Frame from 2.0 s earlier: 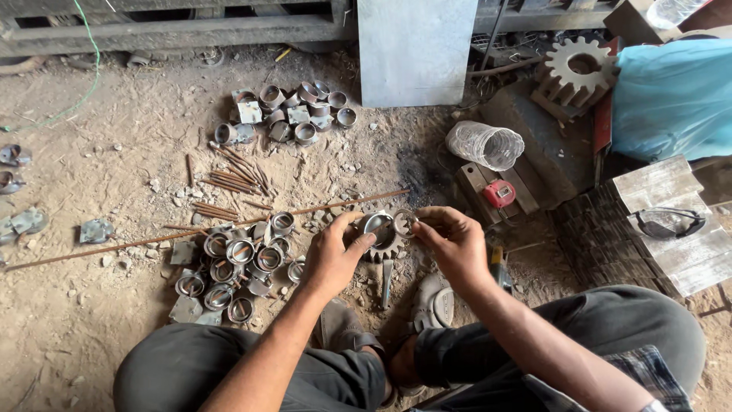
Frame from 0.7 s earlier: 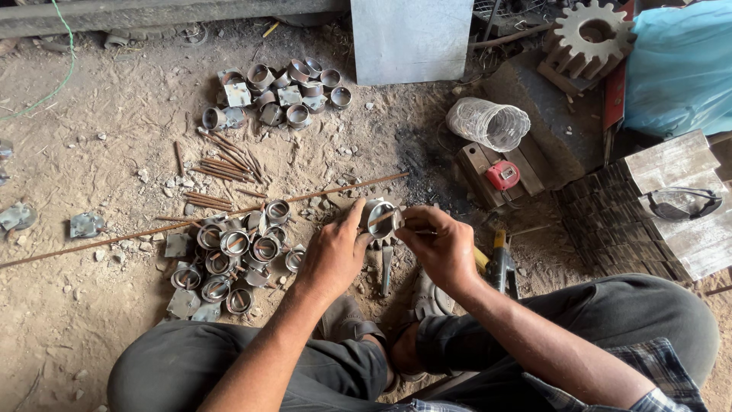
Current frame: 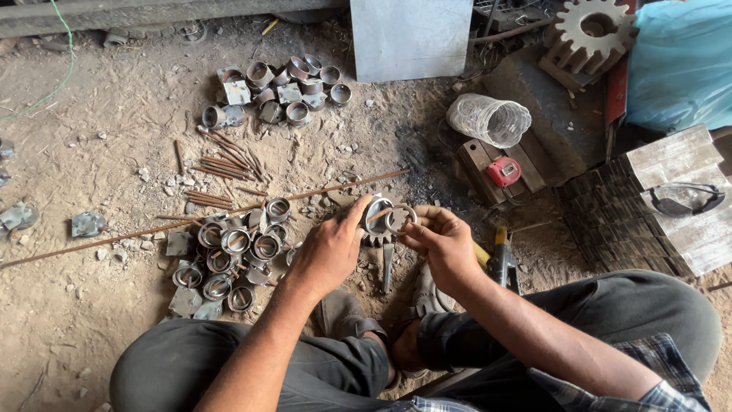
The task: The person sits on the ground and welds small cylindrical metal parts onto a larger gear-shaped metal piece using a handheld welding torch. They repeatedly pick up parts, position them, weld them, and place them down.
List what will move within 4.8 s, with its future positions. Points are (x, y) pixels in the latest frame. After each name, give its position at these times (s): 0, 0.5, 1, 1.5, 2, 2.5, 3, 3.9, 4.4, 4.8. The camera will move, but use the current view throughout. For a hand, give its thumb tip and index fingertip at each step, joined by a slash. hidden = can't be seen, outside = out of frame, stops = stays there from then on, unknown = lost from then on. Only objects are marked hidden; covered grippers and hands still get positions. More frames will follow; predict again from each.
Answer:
wide steel ring: (379, 216) (384, 216) (390, 214) (384, 211) (382, 210) (376, 214) (380, 220) (395, 227) stops
small steel ring: (400, 219) (397, 222) (397, 218) (397, 219) (401, 218) (402, 219) (400, 221) (416, 219) stops
short rusty metal pin: (375, 217) (380, 217) (386, 216) (383, 214) (382, 213) (378, 215) (376, 221) (382, 232) (385, 227) (379, 227)
left hand: (361, 230)/(364, 191) (370, 230)/(371, 194) (370, 230)/(375, 192) (369, 226)/(367, 190) (367, 229)/(369, 189) (361, 229)/(360, 189) (362, 233)/(366, 195) (380, 242)/(379, 207) (375, 234)/(367, 231) (369, 232)/(366, 226)
right hand: (411, 225)/(410, 212) (408, 226)/(407, 217) (409, 223)/(407, 214) (411, 220)/(407, 211) (412, 216)/(411, 204) (411, 215)/(409, 207) (405, 218)/(405, 205) (414, 209)/(406, 204) (414, 210)/(411, 201) (426, 205)/(411, 199)

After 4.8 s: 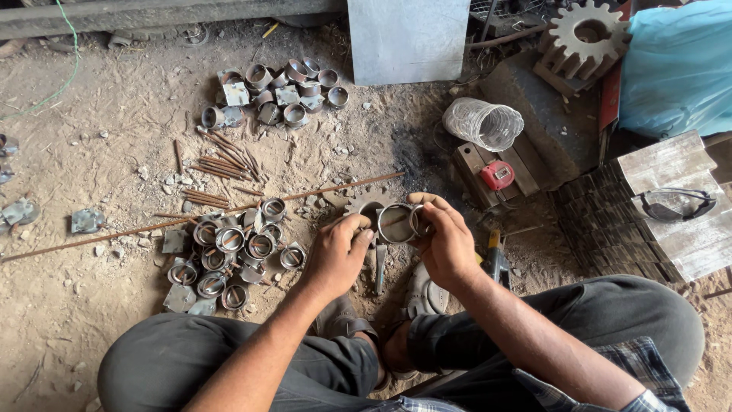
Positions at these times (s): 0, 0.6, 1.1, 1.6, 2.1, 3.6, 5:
small steel ring: (422, 221) (406, 221) (390, 220) (400, 224) (407, 228) (401, 231) (408, 224)
right hand: (427, 206)/(412, 200) (410, 221)/(412, 204) (394, 234)/(392, 215) (389, 253)/(396, 195) (397, 263)/(398, 202) (401, 273)/(432, 167) (407, 259)/(423, 172)

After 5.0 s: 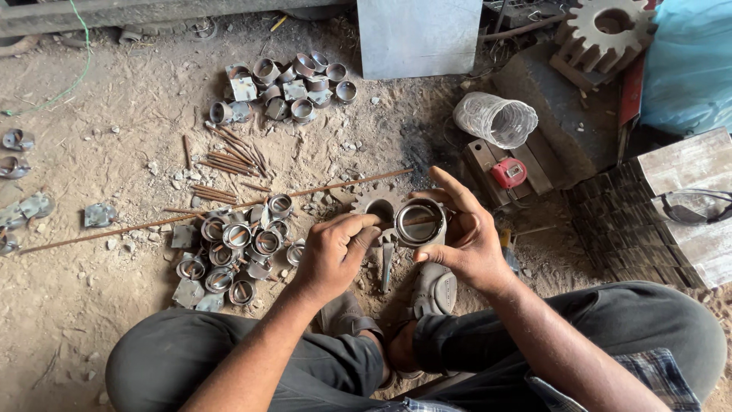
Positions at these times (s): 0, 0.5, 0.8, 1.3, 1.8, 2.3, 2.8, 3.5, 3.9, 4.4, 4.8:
wide steel ring: (420, 223) (417, 229) (418, 229) (417, 230) (414, 232) (417, 225) (407, 235) stops
small steel ring: (419, 223) (413, 228) (414, 229) (415, 230) (413, 233) (416, 227) (406, 236) stops
left hand: (374, 227)/(375, 220) (374, 229)/(386, 237) (375, 232)/(383, 239) (374, 229)/(373, 245) (375, 231)/(373, 227) (379, 233)/(376, 221) (379, 233)/(378, 241) (376, 236)/(377, 220) (377, 234)/(373, 222) (376, 232)/(375, 224) (381, 241)/(377, 218)
right hand: (418, 259)/(435, 169) (413, 267)/(431, 172) (414, 268)/(433, 171) (416, 268)/(429, 173) (412, 268)/(425, 177) (416, 258)/(421, 182) (407, 269)/(417, 179) (408, 262)/(430, 173) stops

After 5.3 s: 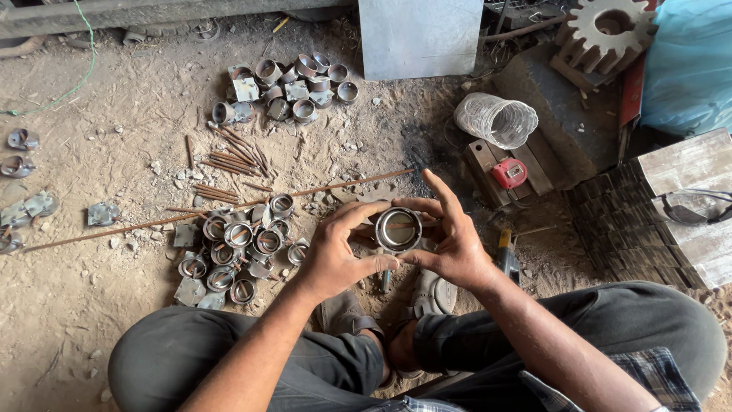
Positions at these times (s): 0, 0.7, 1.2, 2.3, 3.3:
wide steel ring: (398, 229) (364, 221) (351, 227) stops
small steel ring: (398, 230) (364, 222) (351, 227) stops
short rusty metal pin: (389, 227) (365, 221) (361, 223) stops
yellow and black welding electrode holder: (504, 252) (504, 252) (488, 261) (450, 231) (427, 238)
left hand: (400, 264)/(387, 205) (370, 240)/(356, 206) (352, 241)/(343, 211) (325, 235)/(325, 216) (334, 232)/(335, 226)
right hand: (401, 259)/(430, 171) (460, 195)/(476, 155) (484, 252)/(509, 255) (446, 261)/(473, 242) (412, 245)/(416, 246)

